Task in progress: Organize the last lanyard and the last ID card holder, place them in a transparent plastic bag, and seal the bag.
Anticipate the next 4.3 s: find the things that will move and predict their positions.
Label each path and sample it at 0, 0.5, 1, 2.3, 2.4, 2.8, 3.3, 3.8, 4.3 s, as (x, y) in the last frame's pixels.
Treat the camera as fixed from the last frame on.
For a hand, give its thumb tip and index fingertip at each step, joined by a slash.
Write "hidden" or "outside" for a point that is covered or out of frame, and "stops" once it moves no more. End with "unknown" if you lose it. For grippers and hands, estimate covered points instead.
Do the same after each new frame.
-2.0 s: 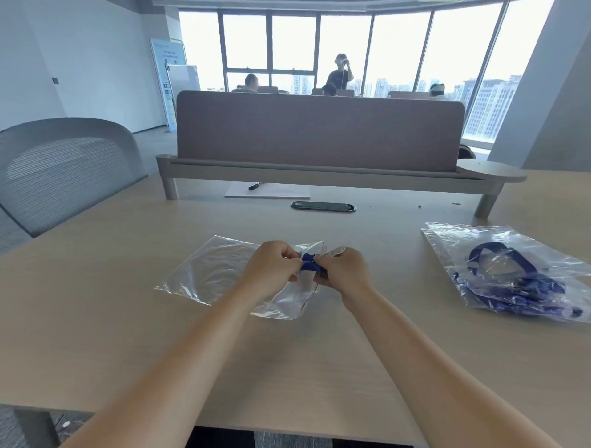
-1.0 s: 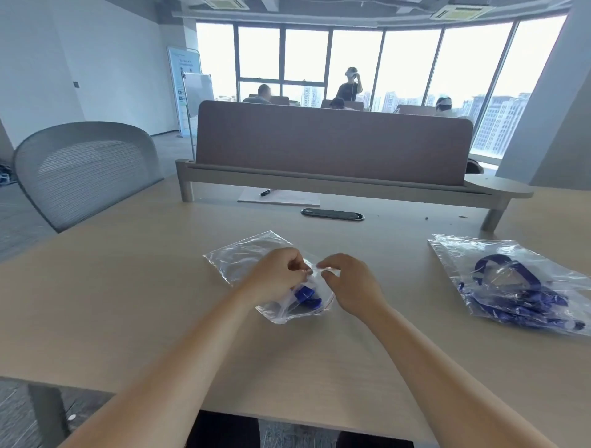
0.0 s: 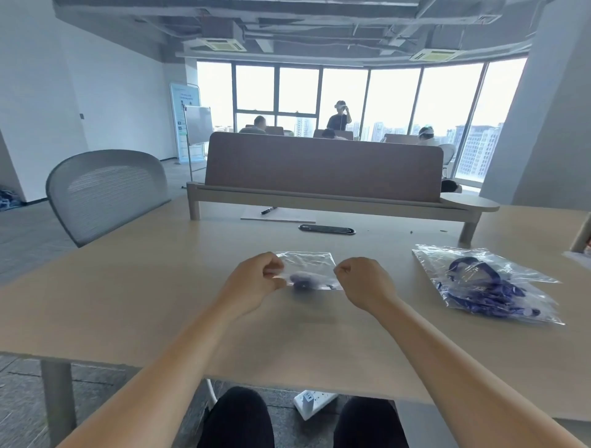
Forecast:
clear zip bag: (306, 272) (293, 272) (282, 273) (284, 274) (286, 273) (289, 272) (295, 271) (300, 269) (307, 270)
blue lanyard with card holder: (306, 282) (293, 282) (289, 283) (287, 289) (289, 289) (290, 289) (292, 289) (303, 288) (308, 287)
left hand: (285, 281)/(281, 273) (278, 268)/(277, 271) (272, 266)/(269, 269) (271, 270)/(272, 273) (273, 272)/(275, 274) (279, 271)/(280, 275) (290, 270)/(292, 274) (304, 267)/(305, 260) (307, 268)/(312, 274)
right hand: (347, 270)/(355, 283) (311, 272)/(308, 275) (282, 266)/(280, 265) (290, 273)/(290, 275) (294, 273)/(294, 275) (296, 273)/(295, 276) (303, 269)/(302, 272) (318, 269)/(318, 274) (341, 271)/(341, 274)

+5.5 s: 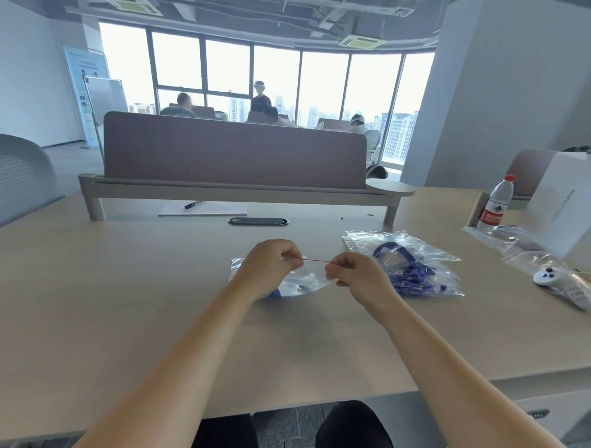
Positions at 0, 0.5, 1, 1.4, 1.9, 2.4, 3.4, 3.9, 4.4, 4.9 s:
clear zip bag: (286, 277) (318, 266) (405, 227) (409, 234) (395, 256) (393, 265) (395, 269) (396, 271) (387, 221) (349, 107)
blue lanyard with card holder: (279, 291) (313, 289) (397, 273) (408, 267) (398, 273) (388, 278) (390, 282) (390, 284) (382, 237) (338, 119)
stack of bagged blue lanyards: (404, 264) (404, 264) (404, 264) (404, 264) (404, 264) (404, 264) (404, 264) (395, 263) (388, 209) (353, 75)
left hand: (300, 261)/(302, 262) (277, 239)/(270, 242) (363, 165)/(364, 170) (380, 174)/(379, 179) (362, 210)/(357, 217) (354, 225)/(355, 226) (359, 228)/(360, 228) (358, 231)/(359, 230) (360, 186)/(360, 186) (326, 83)/(325, 72)
right hand: (326, 268)/(328, 272) (373, 227)/(370, 232) (462, 153)/(462, 155) (436, 177)/(435, 174) (408, 225)/(404, 222) (401, 230)/(399, 233) (405, 234)/(404, 233) (402, 236)/(407, 235) (403, 199)/(406, 196) (377, 98)/(378, 96)

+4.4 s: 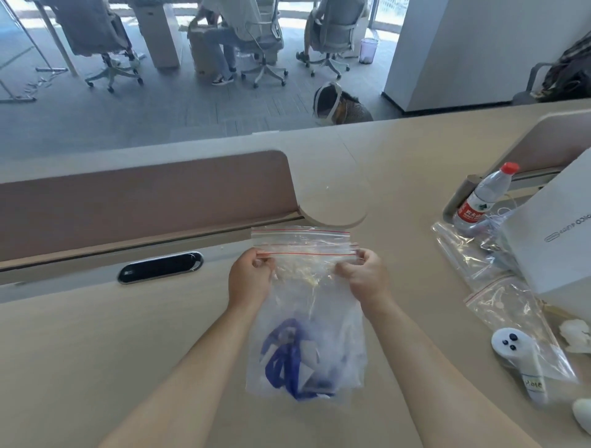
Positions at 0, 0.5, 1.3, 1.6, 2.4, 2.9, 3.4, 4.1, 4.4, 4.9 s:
clear zip bag: (305, 325) (183, 228) outside outside hidden hidden hidden hidden hidden outside
blue lanyard with card holder: (291, 367) (153, 282) outside outside hidden hidden hidden hidden hidden outside
stack of bagged blue lanyards: (305, 314) (153, 198) outside hidden hidden hidden hidden hidden hidden outside
left hand: (271, 258)/(272, 260) (118, 171)/(105, 146) outside unknown
right hand: (336, 268)/(344, 256) (253, 173)/(259, 159) outside outside unknown

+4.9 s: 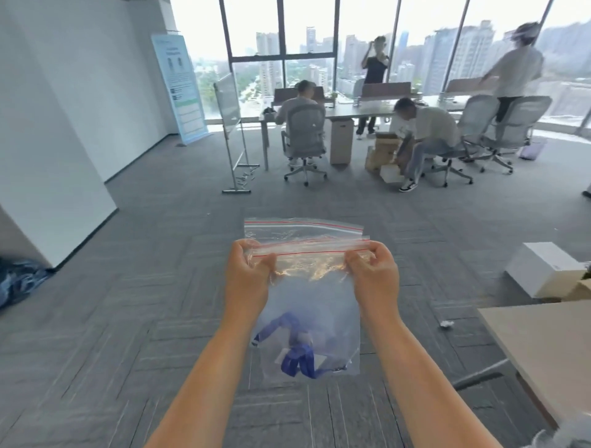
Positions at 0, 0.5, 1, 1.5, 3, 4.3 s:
clear zip bag: (309, 316) (352, 208) (441, 184) (535, 181) outside outside
blue lanyard with card holder: (300, 358) (338, 225) (424, 195) (510, 188) outside outside
stack of bagged blue lanyards: (305, 296) (354, 197) (446, 176) (546, 174) outside outside
left hand: (271, 257)/(260, 247) (344, 171)/(338, 164) (445, 152)/(441, 147) (556, 152)/(555, 146) outside outside
right hand: (350, 254)/(352, 250) (392, 184)/(396, 181) (489, 166)/(491, 165) outside outside outside

